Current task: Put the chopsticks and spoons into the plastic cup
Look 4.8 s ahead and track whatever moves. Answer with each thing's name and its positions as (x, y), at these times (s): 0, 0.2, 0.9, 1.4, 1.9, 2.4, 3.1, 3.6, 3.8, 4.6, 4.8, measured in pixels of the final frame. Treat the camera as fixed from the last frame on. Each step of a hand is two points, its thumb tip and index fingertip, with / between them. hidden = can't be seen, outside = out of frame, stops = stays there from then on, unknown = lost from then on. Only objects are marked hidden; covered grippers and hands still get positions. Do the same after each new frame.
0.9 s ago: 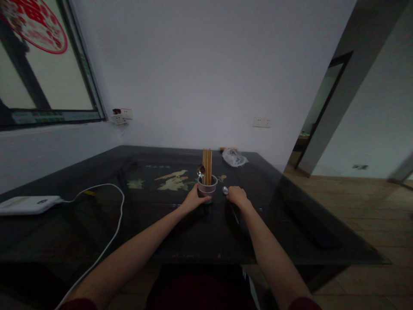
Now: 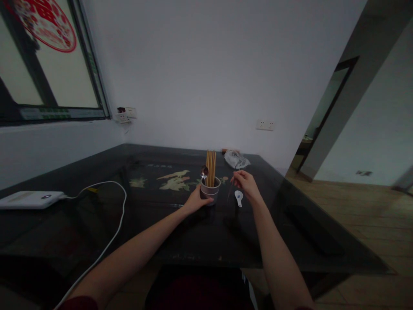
long metal spoon: (232, 183) (232, 178) (215, 166) (213, 172) stops
left hand: (213, 200)/(207, 186) (213, 200)/(207, 186) (213, 201)/(208, 187) (212, 200)/(207, 187) (212, 200)/(207, 186) (213, 200)/(208, 185) (212, 201)/(208, 186) (213, 200)/(208, 186) (213, 200)/(208, 186) (212, 195)/(207, 182) (207, 185)/(200, 174)
right hand: (233, 173)/(234, 177) (235, 168)/(236, 169) (214, 163)/(216, 166) (214, 171)/(215, 174) (213, 174)/(214, 177) (214, 174)/(215, 178) (214, 175)/(216, 178) (223, 173)/(223, 178) (232, 180)/(232, 186) (236, 187)/(236, 191) (236, 188)/(237, 192)

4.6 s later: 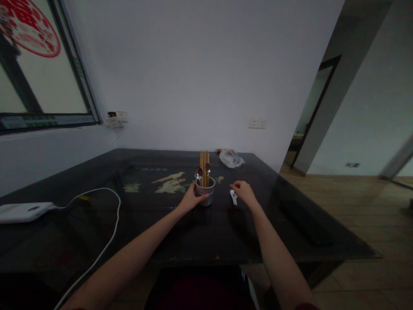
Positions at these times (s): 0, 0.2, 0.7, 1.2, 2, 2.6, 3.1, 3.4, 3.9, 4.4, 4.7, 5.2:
white soup spoon: (234, 196) (234, 196) (234, 196) (234, 196) (238, 193) (237, 190) (236, 199) (215, 182) (202, 163) (200, 168) (202, 171) (202, 172)
left hand: (208, 195)/(202, 182) (202, 185)/(194, 175) (198, 185)/(199, 174) (229, 203)/(237, 198) (238, 197)/(232, 191) (233, 193)/(234, 193) (234, 203)/(233, 200) (218, 185)/(215, 185) (205, 168)/(203, 167) (202, 171)/(200, 172) (204, 173)/(202, 176) (204, 175)/(202, 179)
right hand: (231, 186)/(231, 190) (231, 186)/(232, 190) (232, 187)/(233, 191) (236, 189)/(237, 191) (240, 193)/(241, 193) (241, 185)/(241, 186) (255, 172)/(250, 173) (238, 175)/(235, 178) (216, 182)/(215, 182) (204, 199)/(209, 180) stops

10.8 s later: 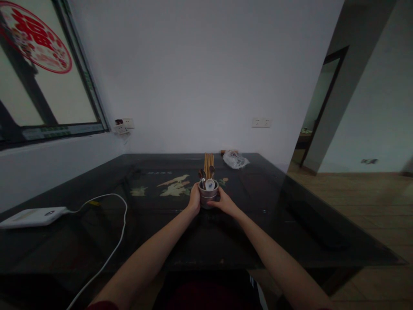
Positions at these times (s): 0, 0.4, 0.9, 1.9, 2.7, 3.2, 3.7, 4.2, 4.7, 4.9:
gray plastic cup: (208, 195) (210, 195) (214, 195) (241, 193) (250, 192) stops
left hand: (200, 183)/(203, 184) (201, 184)/(206, 184) (205, 184)/(209, 184) (223, 197)/(226, 194) (223, 203)/(226, 198) (220, 197)/(222, 193) (214, 186)/(214, 178) (216, 187)/(223, 184) (217, 189)/(225, 190) (217, 189)/(225, 192)
right hand: (207, 204)/(211, 186) (208, 203)/(213, 186) (212, 203)/(216, 184) (240, 199)/(240, 187) (247, 197)/(250, 184) (263, 168)/(265, 163) (204, 199)/(202, 185) (213, 191)/(206, 184) (212, 193)/(206, 187) (212, 193)/(206, 188)

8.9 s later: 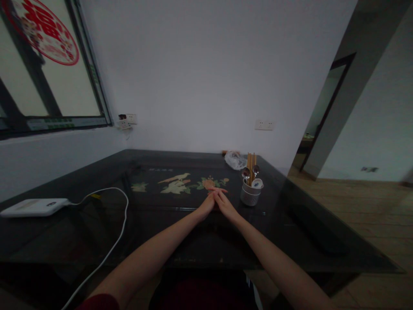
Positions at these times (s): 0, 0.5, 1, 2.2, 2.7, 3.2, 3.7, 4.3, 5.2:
gray plastic cup: (251, 193) (251, 193) (251, 193) (251, 193) (251, 193) (251, 193) (251, 193) (248, 193) (226, 195)
right hand: (214, 192)/(208, 189) (214, 192)/(208, 189) (214, 192)/(208, 189) (214, 191)/(212, 183) (235, 184)/(230, 177) (296, 180)/(285, 176) (275, 183)/(263, 183) (265, 181)/(257, 184) (241, 181)/(232, 185)

